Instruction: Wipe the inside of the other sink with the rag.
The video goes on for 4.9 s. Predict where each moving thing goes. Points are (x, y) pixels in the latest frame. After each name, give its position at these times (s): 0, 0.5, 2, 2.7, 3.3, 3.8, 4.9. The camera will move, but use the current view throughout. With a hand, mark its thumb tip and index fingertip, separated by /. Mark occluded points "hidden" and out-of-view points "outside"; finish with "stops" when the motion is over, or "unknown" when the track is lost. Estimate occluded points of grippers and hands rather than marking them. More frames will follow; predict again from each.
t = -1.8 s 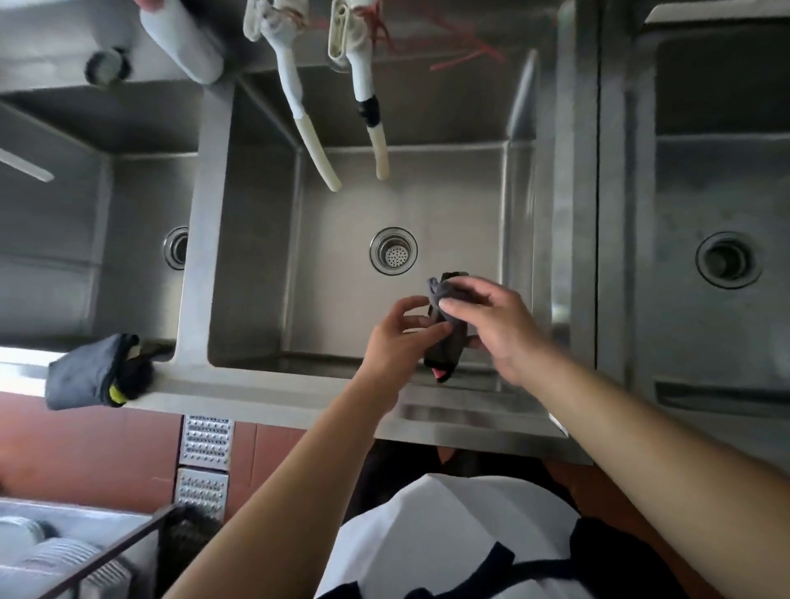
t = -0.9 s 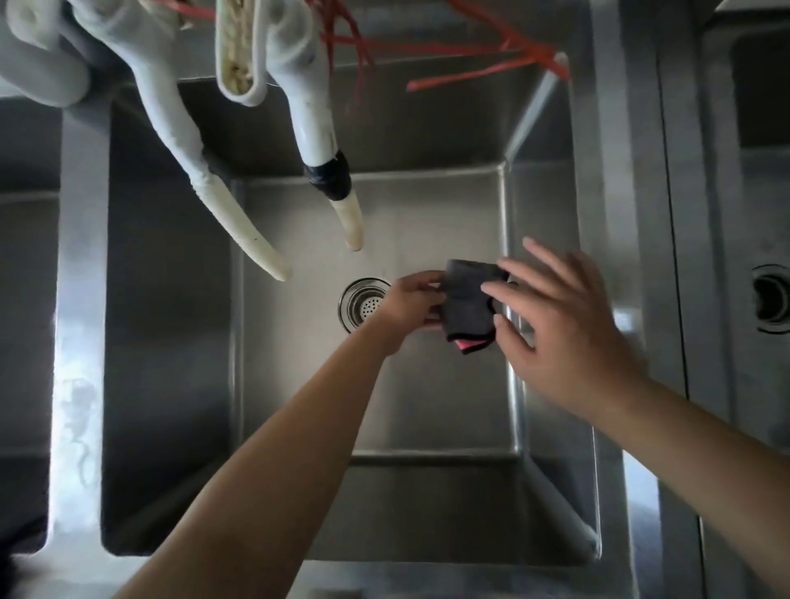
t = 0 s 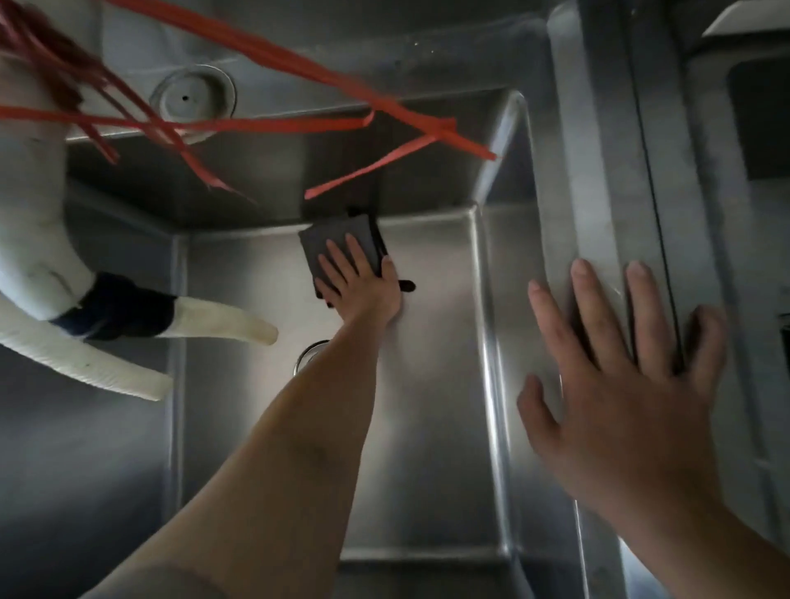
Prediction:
gray and pink rag: (343, 253) (450, 288) outside outside (567, 172) (548, 109) (789, 480)
left hand: (384, 262)/(344, 244) (478, 315)/(470, 279) outside outside/(614, 592) (589, 231)/(550, 190) (583, 152)/(559, 110) outside
right hand: (543, 373)/(553, 282) (544, 372)/(551, 283) outside outside/(787, 568) outside/(767, 509) outside/(788, 510) outside

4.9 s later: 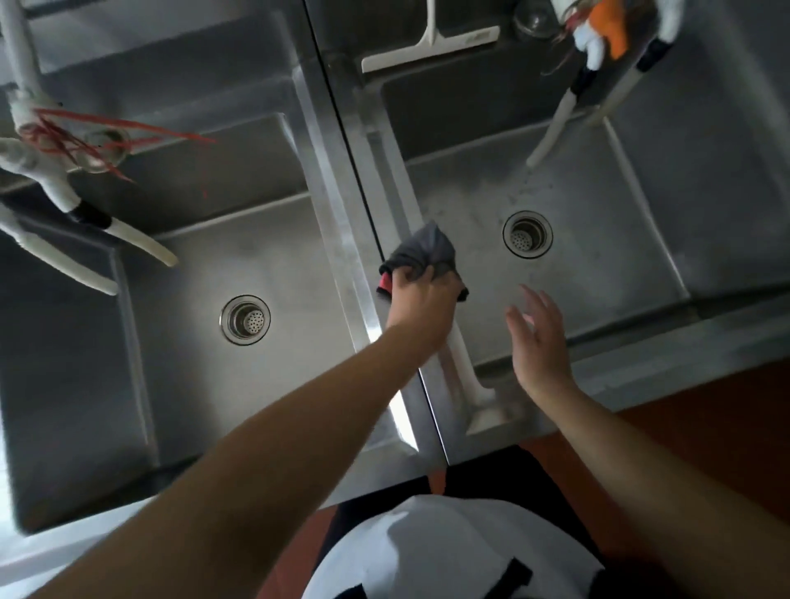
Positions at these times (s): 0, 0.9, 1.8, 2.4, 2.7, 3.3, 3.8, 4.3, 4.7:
gray and pink rag: (421, 261) (520, 397) (620, 361) (517, 318) (480, 205) (420, 190) (445, 238) (398, 204) (406, 198)
left hand: (438, 298)/(446, 291) (423, 378)/(402, 330) (431, 372)/(412, 333) (415, 199)/(383, 166) stops
right hand: (505, 304)/(514, 286) (519, 379)/(483, 379) (613, 367)/(593, 355) (510, 289)/(492, 322) (483, 190)/(468, 203) (408, 222)/(402, 199) (432, 254)/(427, 233) (398, 196)/(388, 198) (404, 177)/(397, 165)

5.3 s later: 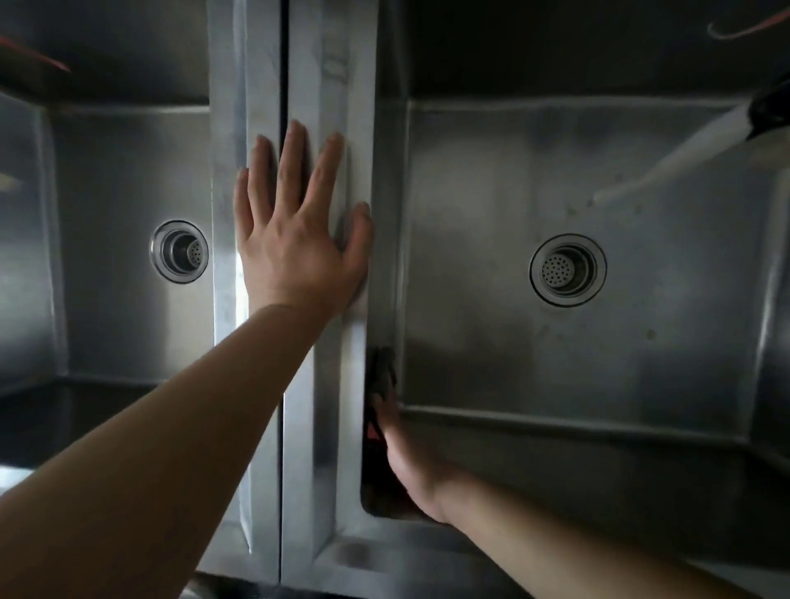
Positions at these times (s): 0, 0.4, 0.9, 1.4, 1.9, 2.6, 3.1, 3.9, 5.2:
gray and pink rag: (380, 401) (401, 199) (460, 243) (522, 171) (440, 379) (441, 392) (481, 386) (484, 360) (725, 160)
left hand: (359, 203)/(330, 133) (356, 207)/(329, 138) (355, 206)/(327, 136) (356, 205)/(328, 135) (358, 207)/(330, 136) (359, 214)/(328, 141) (429, 406)/(414, 343) (443, 343)/(450, 293) (487, 325)/(465, 288)
right hand: (371, 384)/(376, 363) (397, 214)/(399, 183) (435, 286)/(430, 249) (481, 212)/(492, 168) (455, 414)/(422, 401) (469, 424)/(427, 411) (505, 421)/(461, 414) (484, 400)/(459, 374) (670, 173)/(700, 135)

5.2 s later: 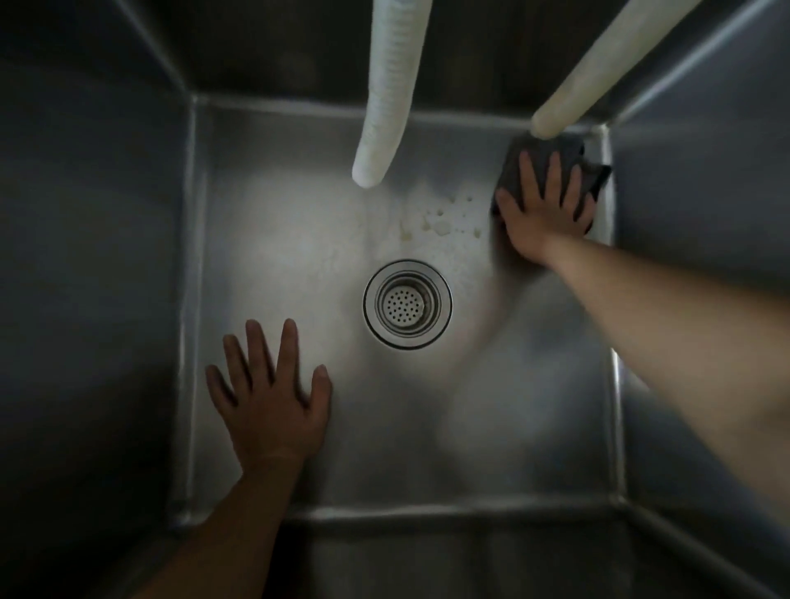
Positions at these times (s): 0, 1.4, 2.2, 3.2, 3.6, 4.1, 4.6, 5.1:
gray and pink rag: (547, 175) (467, 164) (247, 183) (528, 189) (663, 181) (649, 156) (668, 93) (741, 292)
left hand: (316, 374)/(283, 326) (319, 370)/(284, 323) (320, 369)/(286, 323) (314, 368)/(283, 325) (435, 359)/(402, 316) (586, 217)/(545, 173) (597, 147)/(586, 137) (628, 314)/(621, 273)
right hand: (502, 191)/(525, 156) (438, 181)/(451, 146) (220, 220)/(220, 174) (491, 217)/(504, 177) outside outside outside outside

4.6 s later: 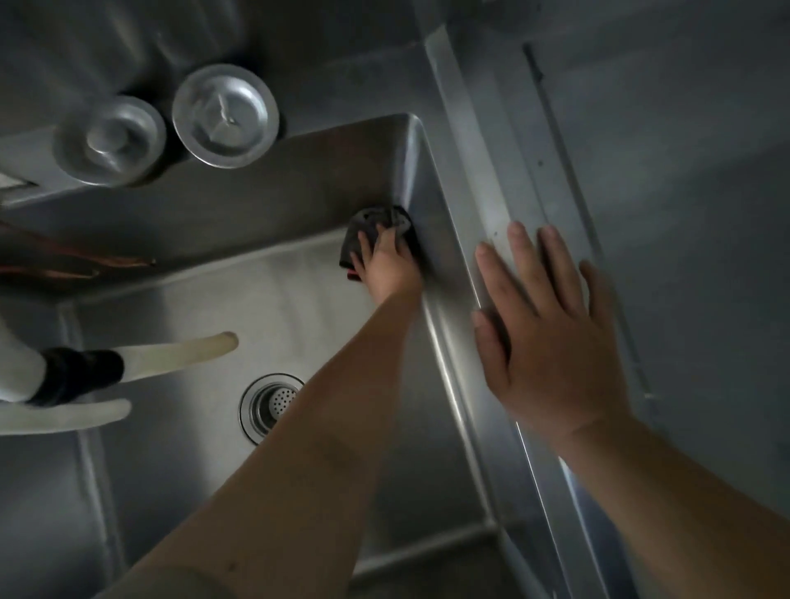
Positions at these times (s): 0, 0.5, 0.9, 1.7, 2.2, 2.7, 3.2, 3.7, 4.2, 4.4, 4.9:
gray and pink rag: (374, 238) (436, 398) outside outside outside outside (646, 368) (520, 116) outside hidden hidden
left hand: (394, 243)/(391, 230) (450, 378)/(442, 341) (481, 564)/(487, 542) unknown
right hand: (488, 306)/(493, 244) (484, 311)/(493, 247) (488, 547)/(502, 478) outside outside (650, 595)/(657, 505) (608, 507)/(596, 429) (591, 495)/(594, 423) (610, 512)/(594, 428) (625, 512)/(600, 453) unknown

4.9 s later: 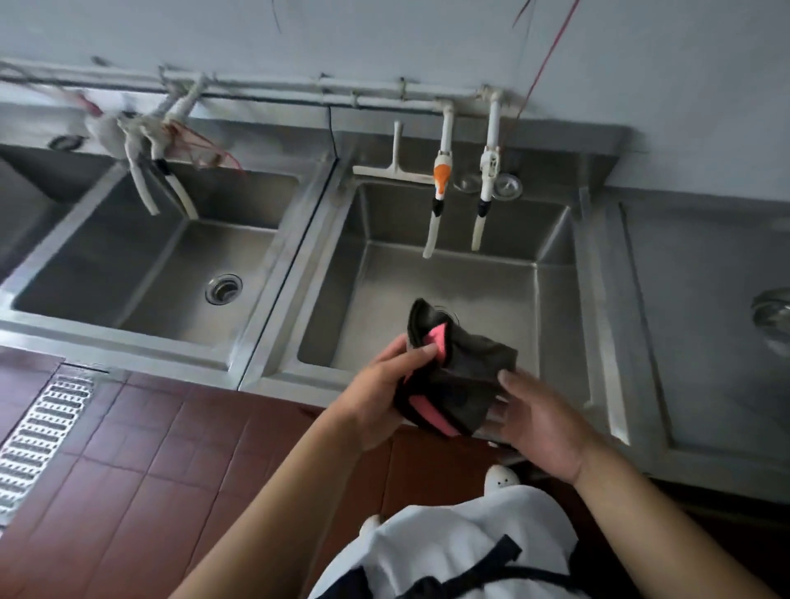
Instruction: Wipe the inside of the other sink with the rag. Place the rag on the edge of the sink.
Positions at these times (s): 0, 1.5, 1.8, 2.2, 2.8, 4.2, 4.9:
gray and pink rag: (453, 374) (553, 385) (574, 411) (571, 406) (498, 435) hidden hidden
left hand: (437, 350)/(450, 338) (548, 357)/(549, 338) (568, 398)/(559, 368) (566, 430)/(553, 403) (465, 445)/(467, 418) (236, 390)/(201, 367) outside
right hand: (487, 378)/(462, 365) (547, 374)/(537, 363) (588, 404)/(581, 386) (598, 403)/(600, 392) (536, 444)/(540, 431) (287, 353)/(283, 321) outside

